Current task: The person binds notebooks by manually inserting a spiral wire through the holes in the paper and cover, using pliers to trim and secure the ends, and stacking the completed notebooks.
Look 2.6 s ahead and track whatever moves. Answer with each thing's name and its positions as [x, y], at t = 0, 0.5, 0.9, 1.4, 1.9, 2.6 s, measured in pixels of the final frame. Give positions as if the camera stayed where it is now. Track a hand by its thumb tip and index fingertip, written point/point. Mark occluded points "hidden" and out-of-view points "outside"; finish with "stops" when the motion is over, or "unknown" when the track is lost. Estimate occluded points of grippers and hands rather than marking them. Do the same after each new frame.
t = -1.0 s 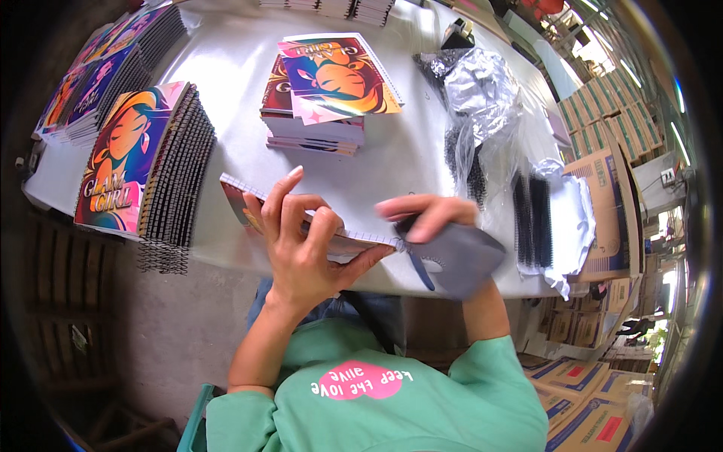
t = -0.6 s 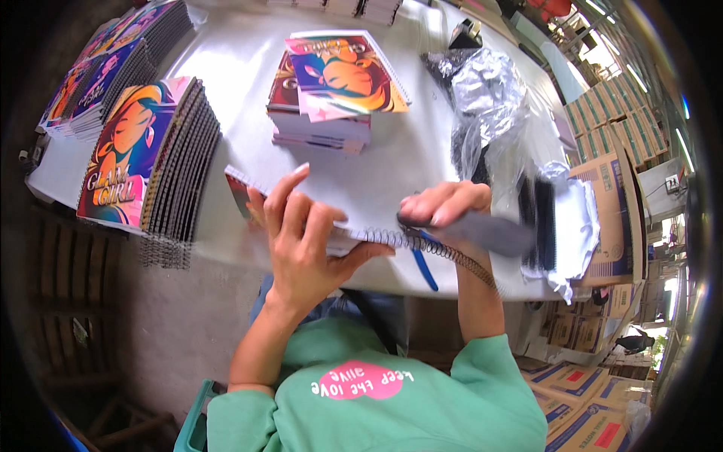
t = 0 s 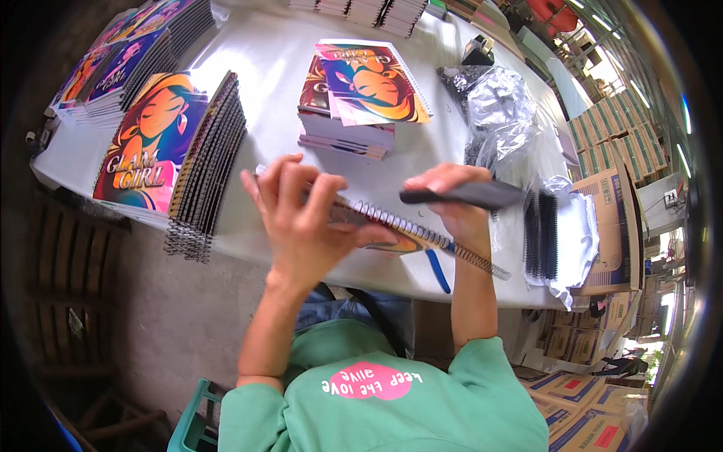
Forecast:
Glam Girl notebook: [356, 220] [366, 225] [367, 232] [360, 220] [348, 167] [335, 171]
black spiral wire: [420, 232] [418, 230] [388, 225] [380, 200] [350, 148] [341, 143]
black rubber pad: [465, 195] [379, 204] [347, 203] [420, 160] [426, 169] [426, 169]
blue-handled pliers: [436, 266] [436, 266] [436, 266] [436, 266] [414, 254] [382, 238]
left hand: [385, 225]/[344, 181] [375, 225]/[326, 183] [368, 224]/[296, 171] [312, 179]/[303, 186] [311, 197]/[299, 168] [290, 192]/[234, 158]
right hand: [433, 215]/[430, 191] [387, 204]/[370, 186] [369, 198]/[343, 186] [440, 187]/[438, 152] [396, 275]/[407, 238] [377, 256]/[383, 220]

